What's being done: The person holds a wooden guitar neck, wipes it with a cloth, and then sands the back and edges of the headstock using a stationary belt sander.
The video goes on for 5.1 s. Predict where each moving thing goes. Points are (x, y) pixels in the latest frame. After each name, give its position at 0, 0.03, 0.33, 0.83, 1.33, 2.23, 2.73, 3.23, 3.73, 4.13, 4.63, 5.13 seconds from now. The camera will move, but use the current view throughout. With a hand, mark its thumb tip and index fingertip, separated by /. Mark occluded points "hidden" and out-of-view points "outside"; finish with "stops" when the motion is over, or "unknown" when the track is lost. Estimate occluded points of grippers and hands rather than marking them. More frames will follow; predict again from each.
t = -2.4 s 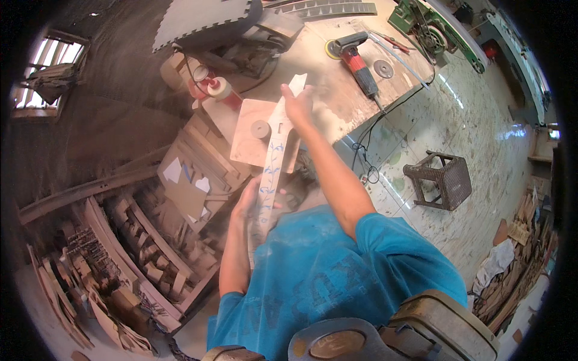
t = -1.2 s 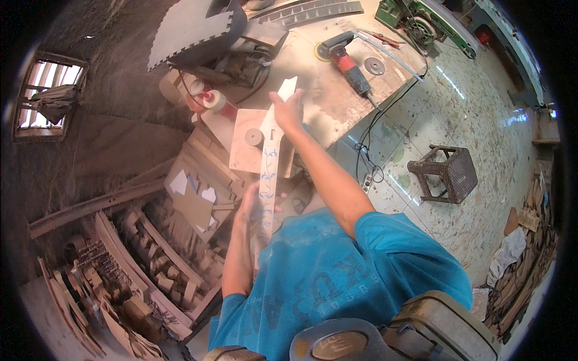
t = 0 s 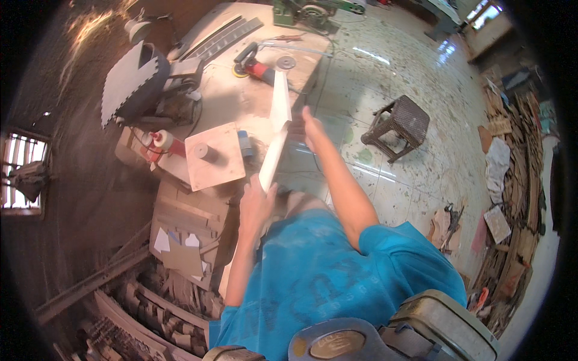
wooden guitar neck: (271, 162) (273, 163) (295, 153) (330, 113) (333, 84) (323, 86) (346, 101) (320, 117) (285, 108) (329, 124) (343, 164) (317, 184)
left hand: (273, 186)/(260, 178) (276, 185)/(262, 177) (298, 175)/(281, 166) (347, 133)/(321, 126) (364, 93)/(332, 91) (348, 90)/(330, 92) (362, 105)/(352, 106) (347, 134)/(340, 133) (316, 121)/(311, 121) (341, 143)/(331, 144) (342, 178)/(335, 161) (322, 196)/(310, 187)
right hand: (304, 107)/(290, 116) (310, 111)/(296, 119) (338, 143)/(322, 151) (342, 152)/(322, 156) (339, 164)/(326, 163) (341, 157)/(326, 169) (348, 165)/(325, 179) (308, 213)/(306, 208) (349, 199)/(344, 201) (372, 184)/(369, 188) (364, 181)/(366, 183) (338, 184)/(343, 185)

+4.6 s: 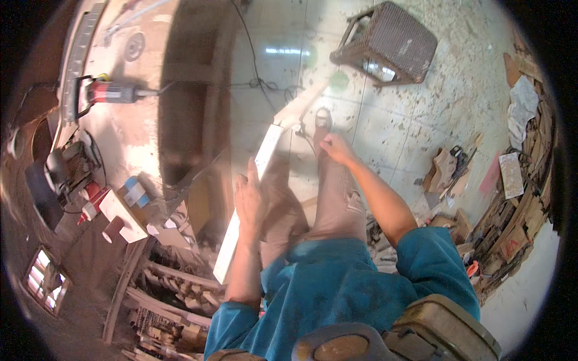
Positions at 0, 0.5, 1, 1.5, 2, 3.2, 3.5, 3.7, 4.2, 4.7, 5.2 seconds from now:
wooden guitar neck: (264, 158) (256, 159) (245, 172) (246, 176) (246, 179) (251, 176) (246, 179) (244, 165) (256, 100) outside outside
dark brown plastic stool: (388, 45) (388, 45) (388, 45) (388, 45) (388, 45) (388, 45) (388, 45) (388, 45) (388, 45) (388, 45) (327, 19)
left hand: (262, 183)/(248, 160) (259, 180)/(244, 168) (251, 189)/(235, 183) (252, 195)/(237, 187) (254, 196)/(238, 188) (260, 196)/(246, 191) (261, 196)/(242, 189) (261, 183)/(242, 176) (270, 130)/(247, 120) outside outside
right hand: (321, 145)/(326, 146) (300, 131)/(307, 129) (296, 126)/(300, 127) (296, 120)/(301, 123) (297, 119)/(302, 123) (316, 141)/(319, 143) (384, 98)/(384, 103) (403, 125)/(406, 130) (408, 104)/(411, 112) outside (345, 3)/(345, 4)

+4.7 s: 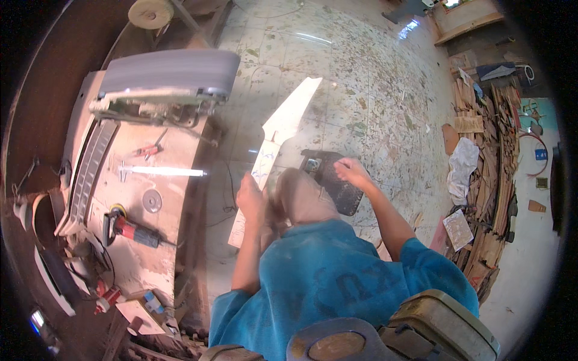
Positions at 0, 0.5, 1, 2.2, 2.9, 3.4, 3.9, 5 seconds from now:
wooden guitar neck: (263, 167) (267, 117) (256, 110) (279, 55) (314, 32) (261, 30) (234, 34) (227, 37)
dark brown plastic stool: (336, 180) (282, 172) (310, 189) (291, 149) (291, 149) (291, 149) hidden hidden
left hand: (264, 187)/(249, 174) (269, 129)/(254, 122) (263, 117)/(250, 117) (341, 59)/(332, 51) (289, 111)/(279, 100) (279, 86)/(273, 81) (272, 86)/(266, 76) (272, 87)/(273, 82)
right hand: (336, 164)/(336, 169) (297, 161)/(297, 158) (323, 195)/(318, 193) (348, 60)/(325, 50) outside outside outside (171, 8)/(175, 3)

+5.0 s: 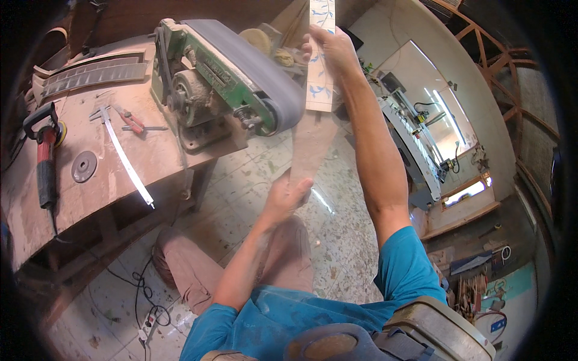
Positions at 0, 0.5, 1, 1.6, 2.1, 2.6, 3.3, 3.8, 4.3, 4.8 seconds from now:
wooden guitar neck: (320, 92) (319, 91) (318, 93) (316, 93) (342, 101) (329, 94) (326, 93) (324, 94) (322, 95) (323, 112)
left hand: (309, 179)/(308, 179) (309, 178)/(309, 182) (306, 178)/(305, 183) (302, 180)/(301, 185) (310, 180)/(300, 173) (311, 178)/(304, 173) (312, 178)/(310, 175) (307, 179)/(305, 180) (303, 178)/(300, 182) (297, 188)/(289, 187)
right hand: (312, 27)/(314, 29) (313, 28)/(315, 31) (316, 30)/(316, 33) (318, 32)/(318, 35) (358, 30)/(343, 26) (328, 25)/(322, 25) (322, 28)/(322, 33) (323, 30)/(324, 35) (324, 33)/(328, 36) (333, 46)/(334, 51)

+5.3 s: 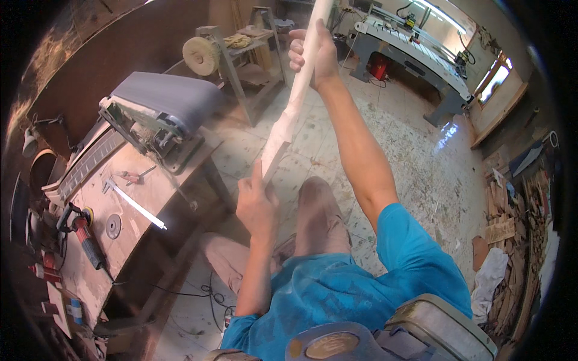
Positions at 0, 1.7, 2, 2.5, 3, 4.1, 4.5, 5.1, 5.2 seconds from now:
wooden guitar neck: (297, 97) (285, 107) (257, 127) (237, 132) (234, 128) stops
left hand: (270, 185)/(257, 162) (291, 123)/(294, 133) (274, 149)/(277, 148) (257, 165)/(250, 155) (255, 163)/(249, 153) (258, 164)/(251, 156) (257, 163)/(253, 155) stops
right hand: (323, 21)/(291, 36) outside outside/(221, 10) (221, 7)/(195, 31) (208, 1)/(197, 23) (198, 6)/(191, 30) (187, 6)/(192, 25) (185, 4)/(194, 22) (184, 5)/(190, 26)

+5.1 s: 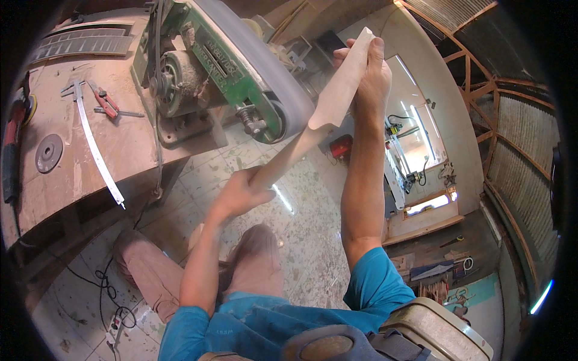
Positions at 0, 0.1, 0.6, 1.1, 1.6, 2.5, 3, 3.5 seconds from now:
wooden guitar neck: (292, 153) (290, 155) (291, 155) (293, 152) (296, 149) (294, 150) (310, 163) (318, 181)
left hand: (272, 194)/(266, 182) (271, 195)/(264, 182) (270, 197)/(263, 185) (271, 195)/(273, 182) (283, 190)/(285, 178) (287, 186)/(284, 178) (302, 191)/(300, 194) (304, 205)/(286, 182)
right hand: (384, 42)/(348, 45) (386, 44)/(346, 45) (382, 42)/(342, 44) (370, 31)/(344, 45) (353, 29)/(351, 54) (350, 25)/(345, 45) (369, 61)/(366, 77) (403, 131)/(389, 117)

